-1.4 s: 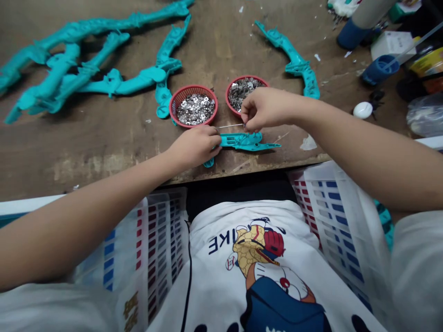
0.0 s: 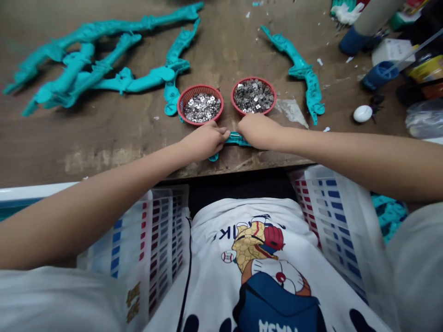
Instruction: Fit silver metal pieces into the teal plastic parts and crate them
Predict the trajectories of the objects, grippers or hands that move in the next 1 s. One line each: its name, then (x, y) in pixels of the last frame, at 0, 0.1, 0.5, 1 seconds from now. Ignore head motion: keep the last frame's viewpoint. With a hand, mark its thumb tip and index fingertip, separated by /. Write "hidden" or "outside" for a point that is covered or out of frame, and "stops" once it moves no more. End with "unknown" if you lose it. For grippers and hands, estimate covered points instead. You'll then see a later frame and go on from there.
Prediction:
thin flat metal tool: (236, 135) (236, 134) (246, 107) (232, 116)
right hand: (241, 138)/(239, 138) (246, 137)/(243, 139) (243, 115)/(242, 113) (233, 128)/(233, 125)

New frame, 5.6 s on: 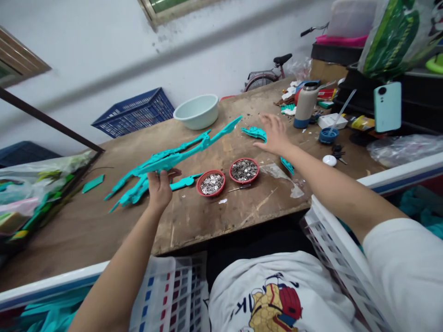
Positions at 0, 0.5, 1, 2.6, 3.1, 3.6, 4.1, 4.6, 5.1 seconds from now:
teal plastic part: (181, 156) (203, 201) (235, 209) hidden hidden (228, 205) stops
left hand: (165, 168)/(161, 170) (116, 169)/(146, 180) (221, 207)/(221, 209) unknown
right hand: (254, 144)/(257, 118) (256, 191)/(255, 185) (272, 204)/(269, 194) (249, 171)/(251, 172) (247, 161)/(247, 160) (247, 192)/(242, 193) (249, 191)/(244, 194) stops

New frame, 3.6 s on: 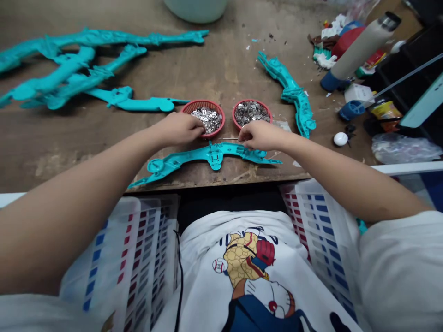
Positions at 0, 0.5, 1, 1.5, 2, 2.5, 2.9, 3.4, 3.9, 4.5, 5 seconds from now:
teal plastic part: (215, 153) (214, 152) (214, 153) (214, 152) (215, 153) (215, 153) (221, 158) (222, 158) (219, 156) (225, 155) (225, 156)
thin flat metal tool: (233, 138) (233, 138) (233, 138) (233, 138) (233, 138) (233, 138) (233, 138) (233, 138) (231, 141) (234, 149) (236, 151)
left hand: (201, 131)/(201, 135) (198, 123)/(203, 122) (196, 124)/(201, 124) (202, 129)/(202, 131) (219, 124)/(211, 115) (230, 134)/(223, 126) (222, 163)/(230, 162) (223, 160)/(228, 163) (220, 156)/(218, 160) (226, 159)/(230, 149) (225, 157)/(231, 152)
right hand: (246, 145)/(238, 144) (248, 143)/(240, 145) (248, 146)/(240, 150) (246, 147)/(241, 148) (224, 129)/(215, 118) (223, 135)/(219, 134) (239, 147)/(234, 149) (237, 154)/(232, 157) (232, 135)/(235, 133) (236, 152)/(236, 146) (239, 152)/(237, 149)

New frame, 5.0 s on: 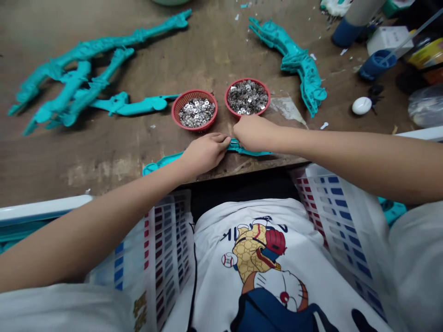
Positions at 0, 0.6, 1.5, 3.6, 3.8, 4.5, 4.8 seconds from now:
teal plastic part: (225, 148) (222, 147) (222, 151) (303, 48) (305, 39) stops
teal plastic part: (118, 103) (118, 103) (118, 103) (118, 103) (114, 106) outside hidden
thin flat metal tool: (235, 140) (238, 113) (231, 126) (242, 123) stops
left hand: (224, 148)/(231, 142) (223, 149)/(233, 142) (222, 153)/(229, 150) (219, 144)/(220, 147) (154, 109)/(170, 102) outside unknown
right hand: (237, 142)/(236, 139) (236, 121)/(238, 125) (234, 121)/(237, 122) (303, 88)/(325, 58) (301, 65)/(341, 27) (278, 63)/(283, 46) (271, 70)/(264, 67)

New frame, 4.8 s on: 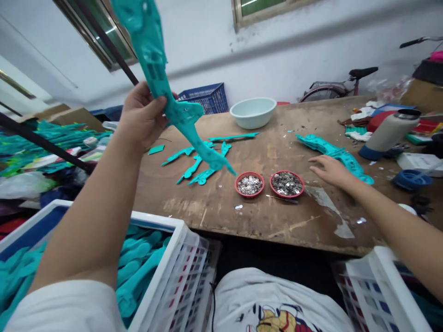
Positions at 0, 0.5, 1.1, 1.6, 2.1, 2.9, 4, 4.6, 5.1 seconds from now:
teal plastic part: (173, 106) (250, 220) (239, 214) (242, 211) (243, 212) stops
left hand: (172, 96)/(167, 89) (255, 215)/(269, 214) (259, 230)/(271, 225) (256, 226)/(270, 216) (257, 227)/(271, 215) (256, 226)/(271, 213) (259, 192)/(262, 187) (251, 187)/(252, 189) (255, 182)/(257, 181)
right hand: (308, 167)/(303, 163) (292, 182)/(290, 182) (289, 181)/(292, 182) (296, 176)/(293, 175) (296, 181)/(294, 180) (295, 180)/(293, 180) (276, 180)/(275, 179) (271, 208)/(267, 202) (268, 207)/(269, 207)

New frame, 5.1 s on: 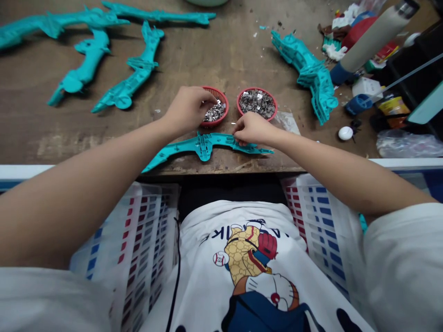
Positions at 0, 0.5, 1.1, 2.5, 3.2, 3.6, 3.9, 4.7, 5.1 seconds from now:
teal plastic part: (204, 145) (204, 145) (204, 144) (219, 151) (219, 151) (216, 149) stops
thin flat metal tool: (234, 124) (234, 124) (234, 124) (234, 124) (234, 124) (240, 124) (238, 124) (231, 138) (231, 138)
left hand: (213, 104)/(217, 105) (209, 112)/(222, 111) (224, 114)/(224, 103) (223, 148)/(226, 149) (223, 148)/(226, 149) (221, 147)/(223, 148) (218, 146)/(225, 143) stops
right hand: (231, 140)/(233, 140) (229, 140)/(234, 140) (228, 117)/(221, 108) (233, 143)/(229, 144) (233, 141)/(228, 145) (238, 126)/(238, 126) (239, 130)/(245, 131) (237, 143)/(237, 142) (239, 143)/(236, 140)

